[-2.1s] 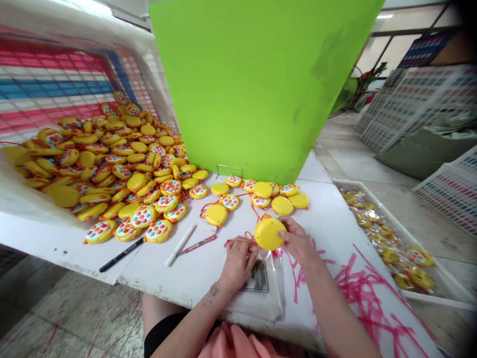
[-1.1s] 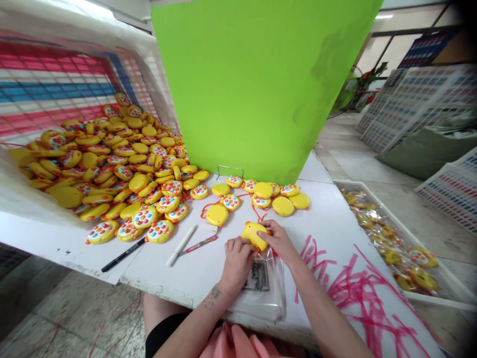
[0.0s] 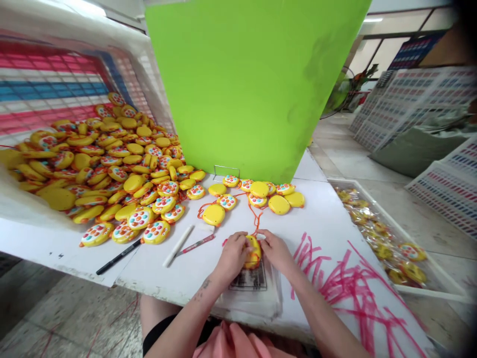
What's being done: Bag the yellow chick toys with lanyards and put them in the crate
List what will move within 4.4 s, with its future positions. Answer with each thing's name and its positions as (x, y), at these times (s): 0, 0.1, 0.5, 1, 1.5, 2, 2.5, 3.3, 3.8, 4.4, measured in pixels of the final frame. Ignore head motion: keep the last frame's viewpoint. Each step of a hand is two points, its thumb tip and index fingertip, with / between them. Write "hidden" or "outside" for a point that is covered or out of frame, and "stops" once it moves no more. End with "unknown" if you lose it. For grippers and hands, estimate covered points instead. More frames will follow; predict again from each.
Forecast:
yellow chick toy with lanyard: (252, 253) (251, 270) (248, 273) (252, 271) (255, 274) (253, 269) (253, 269) (254, 266) (348, 194) hidden
clear plastic bag: (251, 273) (252, 274) (248, 274) (252, 273) (255, 275) (255, 269) (254, 268) (254, 266) (348, 194) hidden
left hand: (250, 247)/(251, 249) (250, 246)/(253, 249) (237, 240)/(230, 230) (244, 243)/(247, 245) (246, 247)/(253, 244) (240, 243)/(242, 243) (243, 244)/(244, 248) (237, 245)/(236, 253) (250, 263)/(250, 254) (250, 256)/(250, 256)
right hand: (261, 240)/(254, 232) (260, 238)/(254, 228) (264, 234)/(261, 225) (253, 239)/(245, 230) (255, 235)/(249, 225) (304, 230)/(299, 228) (279, 231)/(278, 233) (271, 242)/(267, 235) (311, 206)/(316, 198) (278, 213)/(283, 208)

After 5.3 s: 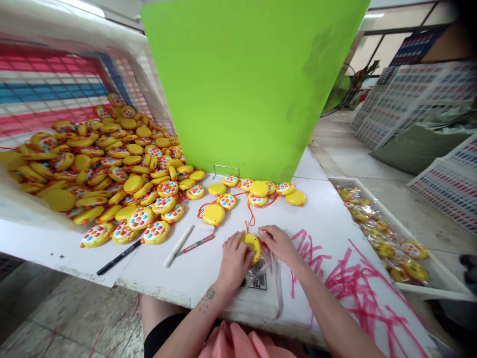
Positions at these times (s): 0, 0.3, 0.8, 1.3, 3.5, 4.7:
yellow chick toy with lanyard: (251, 249) (249, 250) (255, 283) (253, 277) (252, 272) (252, 271)
left hand: (251, 252)/(252, 251) (248, 257)/(247, 255) (249, 253)/(251, 255) (235, 247)/(236, 252) stops
right hand: (260, 232)/(256, 231) (264, 246)/(259, 236) (266, 239)/(267, 234) (244, 240)/(241, 248) unknown

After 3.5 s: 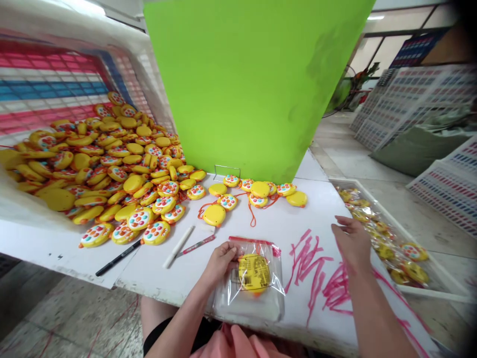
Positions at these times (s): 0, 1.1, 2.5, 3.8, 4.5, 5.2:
yellow chick toy with lanyard: (254, 273) (253, 273) (358, 197) hidden hidden hidden
yellow chick toy with lanyard: (297, 199) (297, 199) (297, 199) (275, 242) (257, 257) (255, 262)
clear plastic bag: (255, 273) (253, 273) (359, 197) hidden hidden hidden
left hand: (240, 247)/(240, 250) (240, 247)/(239, 251) (245, 258)/(247, 251) (254, 253)/(256, 245) (253, 250)/(256, 249) (252, 247)/(255, 250)

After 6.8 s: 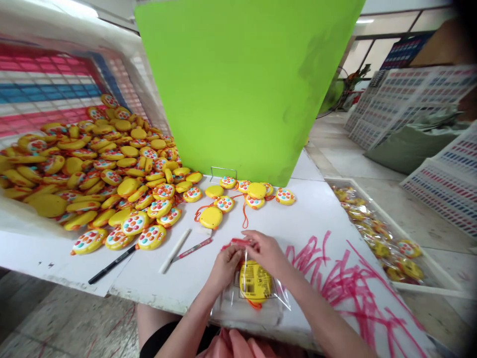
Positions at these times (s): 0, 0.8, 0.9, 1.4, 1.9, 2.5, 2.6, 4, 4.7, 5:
yellow chick toy with lanyard: (255, 281) (259, 275) (260, 276) (259, 278) (258, 273) (266, 267) (281, 244) hidden hidden hidden
yellow chick toy with lanyard: (285, 197) (285, 197) (285, 197) (285, 197) (285, 197) (285, 197) (285, 197) (289, 228) (260, 248) (257, 262)
clear plastic bag: (256, 281) (260, 275) (261, 276) (260, 278) (258, 273) (266, 267) (281, 244) hidden hidden hidden
left hand: (245, 251)/(248, 254) (245, 250)/(248, 252) (246, 252)/(248, 253) (246, 253)/(245, 257) (241, 251)/(244, 245) unknown

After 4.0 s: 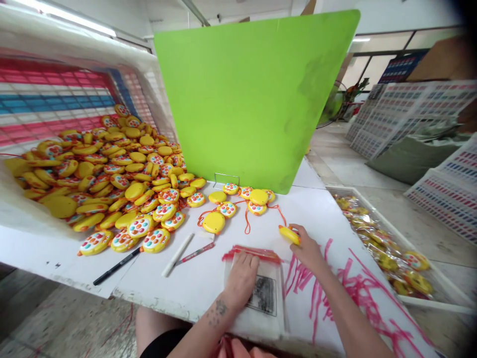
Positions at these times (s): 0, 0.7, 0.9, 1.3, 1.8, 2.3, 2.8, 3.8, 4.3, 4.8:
yellow chick toy with lanyard: (290, 235) (260, 253) (258, 267) (258, 269) (249, 283) (256, 281) (259, 280) (255, 275) (256, 277) hidden
clear plastic bag: (257, 289) (259, 285) (259, 284) (259, 285) (250, 283) (256, 282) (258, 279) (256, 277) (257, 279) hidden
left hand: (252, 266)/(258, 267) (256, 264)/(258, 265) (255, 261)/(258, 260) (255, 260)/(255, 260) (238, 252)/(233, 240) (244, 255)/(247, 257) (245, 255)/(251, 254) (240, 255)/(245, 250) (241, 256)/(238, 264) (248, 267)/(251, 262)
right hand: (294, 245)/(290, 226) (262, 248)/(257, 241) (265, 245)/(260, 244) (274, 254)/(265, 246) (266, 245)/(261, 235) (255, 251)/(247, 237) (270, 233)/(272, 225) (270, 254)/(265, 249) (273, 257)/(267, 258) unknown

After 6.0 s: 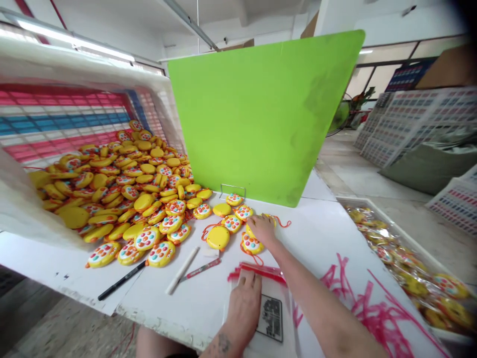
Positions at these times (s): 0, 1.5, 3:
yellow chick toy with lanyard: (255, 228) (281, 262) (262, 288)
right hand: (249, 219)/(250, 218) (284, 263)/(282, 243) (260, 267)/(252, 263)

